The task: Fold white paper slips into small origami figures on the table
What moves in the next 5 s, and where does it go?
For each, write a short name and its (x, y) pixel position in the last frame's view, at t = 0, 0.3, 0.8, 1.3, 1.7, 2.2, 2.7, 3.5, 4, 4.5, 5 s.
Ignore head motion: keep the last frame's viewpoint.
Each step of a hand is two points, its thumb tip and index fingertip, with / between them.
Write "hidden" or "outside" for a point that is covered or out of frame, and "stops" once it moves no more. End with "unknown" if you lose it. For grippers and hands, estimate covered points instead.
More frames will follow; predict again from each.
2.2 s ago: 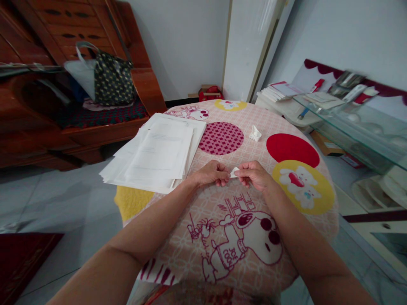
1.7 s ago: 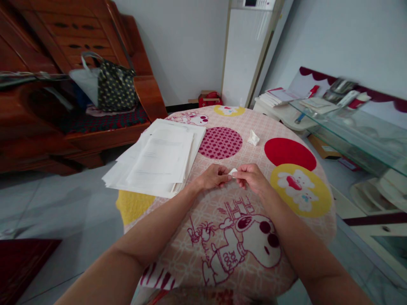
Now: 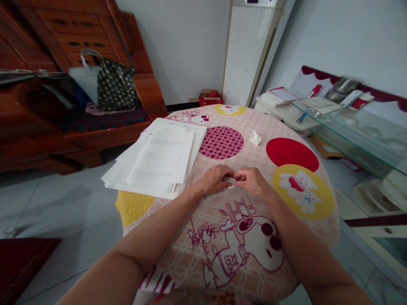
left hand: (229, 183)/(234, 180) (232, 181)/(233, 179) (228, 178)/(228, 179) (225, 177)/(225, 178) (223, 176)/(223, 177) (219, 175)/(222, 174) (218, 176)/(224, 176) (227, 177)/(222, 183) stops

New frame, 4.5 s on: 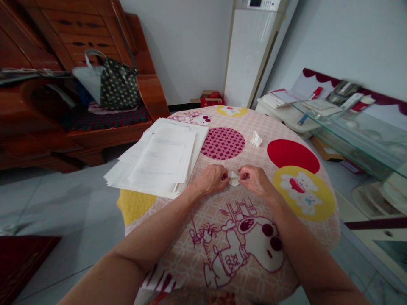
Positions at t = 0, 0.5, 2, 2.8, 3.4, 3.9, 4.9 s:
small white origami figure: (234, 178) (235, 177) (268, 144) (268, 140) stops
white printed paper slip: (168, 160) (168, 160) (168, 160) (168, 160) (168, 160) (167, 162) (202, 175)
left hand: (226, 178)/(225, 182) (226, 178)/(225, 181) (216, 169)/(220, 166) (216, 170)/(221, 169) (213, 171)/(217, 169) (183, 177)/(180, 165) (225, 187)/(220, 189)
right hand: (243, 181)/(242, 181) (243, 181)/(243, 183) (274, 152)/(270, 152) (261, 154)/(259, 150) (238, 186)/(237, 184) (240, 185)/(237, 182) (239, 187)/(235, 173)

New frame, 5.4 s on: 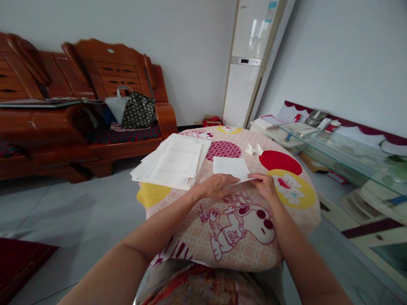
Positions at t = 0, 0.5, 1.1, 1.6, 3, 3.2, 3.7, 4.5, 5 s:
left hand: (231, 193)/(240, 182) (220, 175)/(216, 182) (219, 171)/(216, 159) (215, 171)/(217, 168) (215, 171)/(217, 168) (215, 171)/(217, 167) (215, 171)/(217, 169) (215, 171)/(220, 167) (225, 176)/(227, 170)
right hand: (251, 180)/(247, 178) (252, 181)/(254, 184) (247, 174)/(247, 165) (247, 174)/(245, 172) stops

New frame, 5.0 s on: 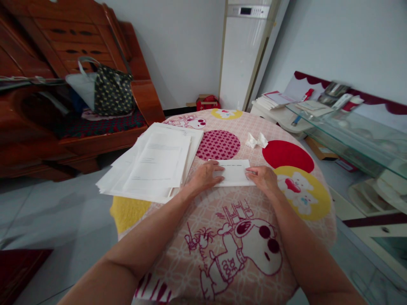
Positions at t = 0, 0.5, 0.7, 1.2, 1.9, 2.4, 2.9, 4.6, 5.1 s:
left hand: (220, 177)/(223, 169) (228, 184)/(229, 170) (229, 185)/(229, 170) (229, 185)/(229, 170) (229, 185)/(229, 169) (229, 185)/(229, 170) (228, 186)/(227, 169) (224, 186)/(225, 186) (214, 177)/(221, 175)
right hand: (248, 173)/(246, 170) (248, 174)/(246, 170) (248, 173)/(248, 171) (235, 182)/(233, 184) (246, 187)/(243, 187) (255, 180)/(254, 180) (235, 185)/(235, 184) (230, 188)/(228, 185) (239, 181)/(237, 187)

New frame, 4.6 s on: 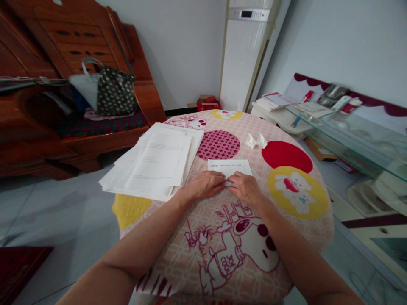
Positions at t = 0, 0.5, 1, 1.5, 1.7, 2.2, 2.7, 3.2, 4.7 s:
left hand: (224, 185)/(225, 185) (214, 177)/(221, 175) (215, 176)/(223, 171) unknown
right hand: (229, 187)/(228, 184) (238, 180)/(237, 186) (244, 178)/(242, 180) (244, 184)/(243, 185) (242, 181)/(244, 184) (240, 178)/(241, 177) (242, 180)/(243, 182) (241, 175)/(240, 175) (241, 172)/(237, 172)

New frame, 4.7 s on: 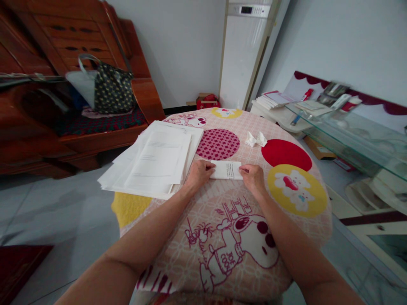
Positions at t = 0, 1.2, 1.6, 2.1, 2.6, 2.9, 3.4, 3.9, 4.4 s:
white printed paper slip: (226, 170) (226, 169) (231, 169) (227, 199) (236, 199) (236, 201) (222, 194) (224, 214) (217, 216)
left hand: (212, 170)/(216, 167) (212, 170)/(214, 163) (210, 170)/(221, 166) (212, 172)/(217, 169) (206, 170)/(208, 167) (208, 170)/(211, 168) (209, 176)/(207, 153) (220, 188)/(232, 164) (213, 189)/(225, 165)
right hand: (240, 171)/(236, 170) (240, 170)/(238, 168) (245, 173)/(246, 175) (250, 208)/(248, 206) (260, 210)/(261, 209) (261, 209)/(261, 207) (256, 215)/(253, 209) (273, 190)/(250, 174) (264, 186)/(248, 183)

